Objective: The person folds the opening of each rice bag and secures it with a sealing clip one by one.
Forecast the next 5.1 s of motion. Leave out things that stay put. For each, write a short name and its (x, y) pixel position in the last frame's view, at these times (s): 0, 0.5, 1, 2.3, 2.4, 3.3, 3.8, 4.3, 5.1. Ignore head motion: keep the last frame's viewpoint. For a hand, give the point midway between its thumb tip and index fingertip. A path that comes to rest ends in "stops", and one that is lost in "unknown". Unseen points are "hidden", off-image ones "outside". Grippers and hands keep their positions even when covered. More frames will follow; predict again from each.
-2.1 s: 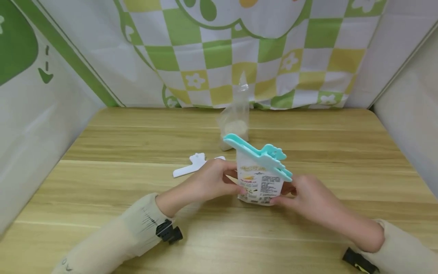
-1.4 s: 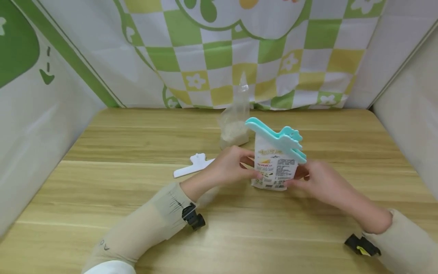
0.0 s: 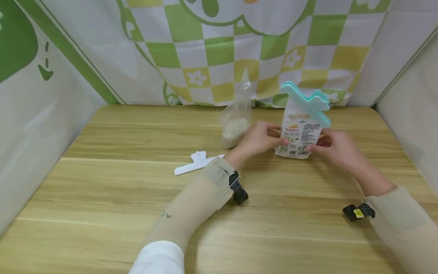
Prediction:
printed rice bag with teal clip: (301, 126) (304, 120) (307, 115) stops
left hand: (279, 136) (283, 129) (285, 125) (279, 123) (279, 124) (260, 132) (229, 113) (210, 107) (218, 133)
right hand: (300, 141) (304, 133) (305, 128) (309, 125) (312, 127) (302, 130) (279, 127) (261, 123) (245, 127)

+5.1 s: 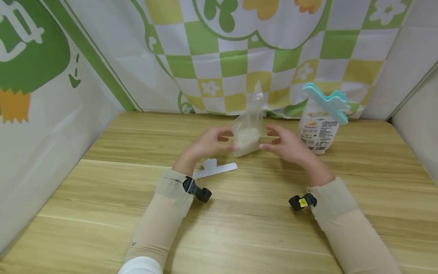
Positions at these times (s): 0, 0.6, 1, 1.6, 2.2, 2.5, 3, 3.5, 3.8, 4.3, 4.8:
clear plastic rice bag: (248, 131) (247, 131) (248, 131) (252, 134) (254, 138) (255, 141) (259, 148) (264, 159) (267, 165) (272, 174) (275, 178)
left hand: (230, 140) (233, 143) (233, 142) (235, 146) (237, 151) (239, 153) (242, 160) (245, 169) (247, 175) (252, 184) (252, 185)
right hand: (256, 135) (250, 139) (251, 139) (254, 142) (256, 146) (258, 151) (263, 159) (265, 167) (268, 173) (273, 184) (279, 183)

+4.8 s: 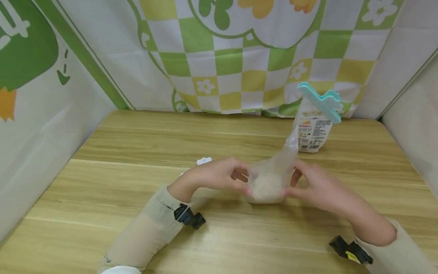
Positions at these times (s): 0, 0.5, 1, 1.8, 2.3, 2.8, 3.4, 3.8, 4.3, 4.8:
left hand: (247, 184) (247, 177) (250, 180) (252, 179) (253, 179) (252, 171) (247, 170) (248, 173) stops
right hand: (274, 182) (267, 160) (264, 162) (267, 161) (260, 165) (261, 162) stops

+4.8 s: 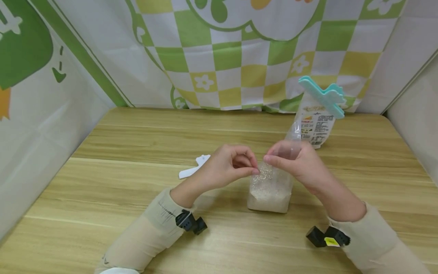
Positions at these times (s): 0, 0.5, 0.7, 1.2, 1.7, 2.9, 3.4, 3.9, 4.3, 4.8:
right hand: (259, 159) (260, 154) (261, 154) (265, 152) (269, 152) (270, 155) (273, 157) (273, 151) (274, 142) (282, 144)

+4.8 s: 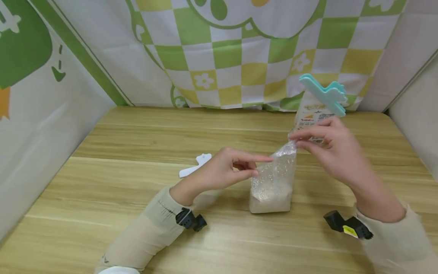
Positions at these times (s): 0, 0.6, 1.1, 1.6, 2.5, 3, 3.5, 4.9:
left hand: (258, 167) (257, 166) (257, 167) (255, 168) (257, 172) (251, 175) (231, 163) (203, 158)
right hand: (283, 143) (275, 143) (269, 153) (264, 158) (265, 166) stops

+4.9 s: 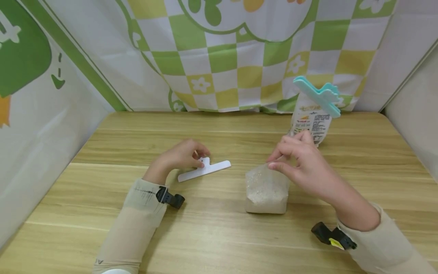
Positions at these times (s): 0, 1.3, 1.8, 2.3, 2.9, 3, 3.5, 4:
white sealing clip: (205, 168) (205, 172) (205, 174) (210, 174) (218, 171) (219, 171) (224, 174) (229, 175)
left hand: (201, 161) (204, 166) (204, 170) (210, 167) (214, 168) (214, 167) (217, 169) (222, 171)

